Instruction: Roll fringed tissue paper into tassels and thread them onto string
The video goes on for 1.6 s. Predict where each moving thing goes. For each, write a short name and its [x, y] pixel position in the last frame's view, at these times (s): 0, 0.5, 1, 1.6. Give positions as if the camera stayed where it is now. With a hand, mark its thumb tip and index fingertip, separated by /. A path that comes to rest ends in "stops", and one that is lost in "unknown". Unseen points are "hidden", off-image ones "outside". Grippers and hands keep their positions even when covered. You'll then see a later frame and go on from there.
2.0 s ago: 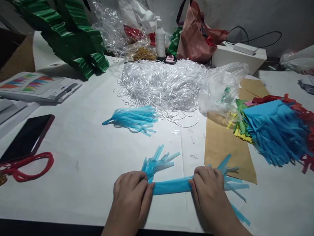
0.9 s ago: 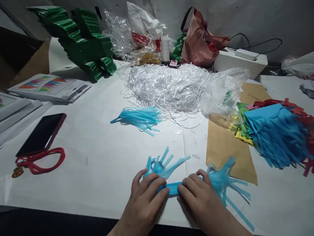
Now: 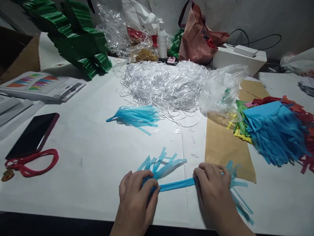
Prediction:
blue fringed tissue tassel: [177, 184] [170, 187] [171, 187] [177, 184]
left hand: [154, 186]/[158, 190] [162, 187]/[167, 191] [162, 186]/[164, 193] [158, 183]/[162, 188]
right hand: [199, 175]/[193, 178] [177, 186]/[176, 194] [186, 186]/[180, 189] [196, 174]/[193, 183]

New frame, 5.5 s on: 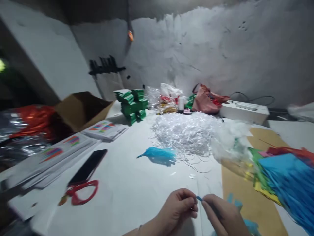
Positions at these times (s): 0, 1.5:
blue fringed tissue tassel: [200, 199] [201, 206]
right hand: [206, 206]/[203, 212] [203, 212]/[204, 221]

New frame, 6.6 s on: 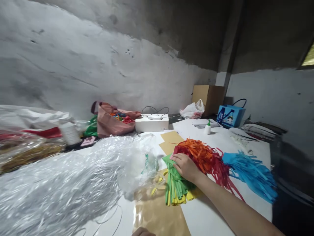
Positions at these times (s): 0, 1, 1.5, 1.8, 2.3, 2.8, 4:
stack of red fringed tissue sheets: [220, 170] outside hidden hidden hidden hidden hidden
right hand: [176, 163]/[174, 157] outside unknown

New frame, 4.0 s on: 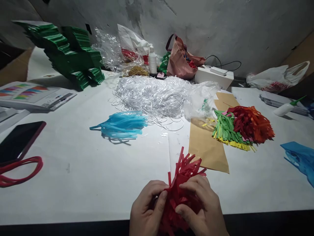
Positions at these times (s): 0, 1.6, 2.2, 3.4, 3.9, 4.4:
stack of red fringed tissue sheets: [182, 191] [181, 183] [187, 204] [226, 138] [283, 156] [285, 165]
single red fringed tissue sheet: [177, 195] [177, 198] [177, 209] [145, 185] [160, 183] [178, 182]
right hand: [175, 205]/[179, 192] [194, 192]/[184, 179] [196, 193]/[177, 181] [241, 128]/[244, 128] outside [229, 173]/[223, 159]

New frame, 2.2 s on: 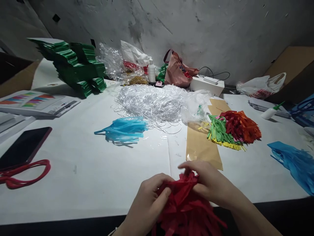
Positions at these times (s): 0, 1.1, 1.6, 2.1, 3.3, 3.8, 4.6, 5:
stack of red fringed tissue sheets: [186, 200] [219, 138] [269, 153] [271, 161] stops
single red fringed tissue sheet: [178, 197] [148, 180] [162, 178] [177, 175] [175, 159] [173, 143] [173, 165] [171, 165]
left hand: [171, 186]/[178, 190] [135, 174]/[136, 177] unknown
right hand: [193, 184]/[177, 174] [229, 128]/[232, 129] [304, 138]/[305, 138] [217, 162]/[212, 150] [191, 152]/[184, 155] [198, 151]/[189, 148] [175, 182]/[175, 171] [169, 158]/[164, 157]

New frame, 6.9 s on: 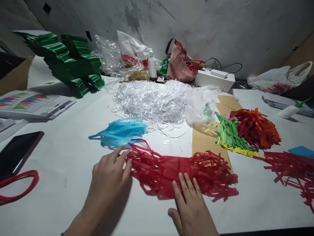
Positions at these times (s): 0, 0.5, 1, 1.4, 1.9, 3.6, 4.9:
single red fringed tissue sheet: [174, 174] [181, 177] [181, 173] [181, 172] [180, 171] [178, 176] [174, 176]
left hand: [130, 160]/[134, 152] [169, 191]/[178, 189] [168, 173]/[172, 181] [165, 173]/[170, 179] [162, 162]/[163, 169] unknown
right hand: [170, 203]/[172, 183] [195, 196]/[185, 188] [194, 173]/[195, 183] [194, 172]/[196, 181] [190, 163]/[194, 172] [191, 163]/[195, 167] [192, 175]/[184, 169]

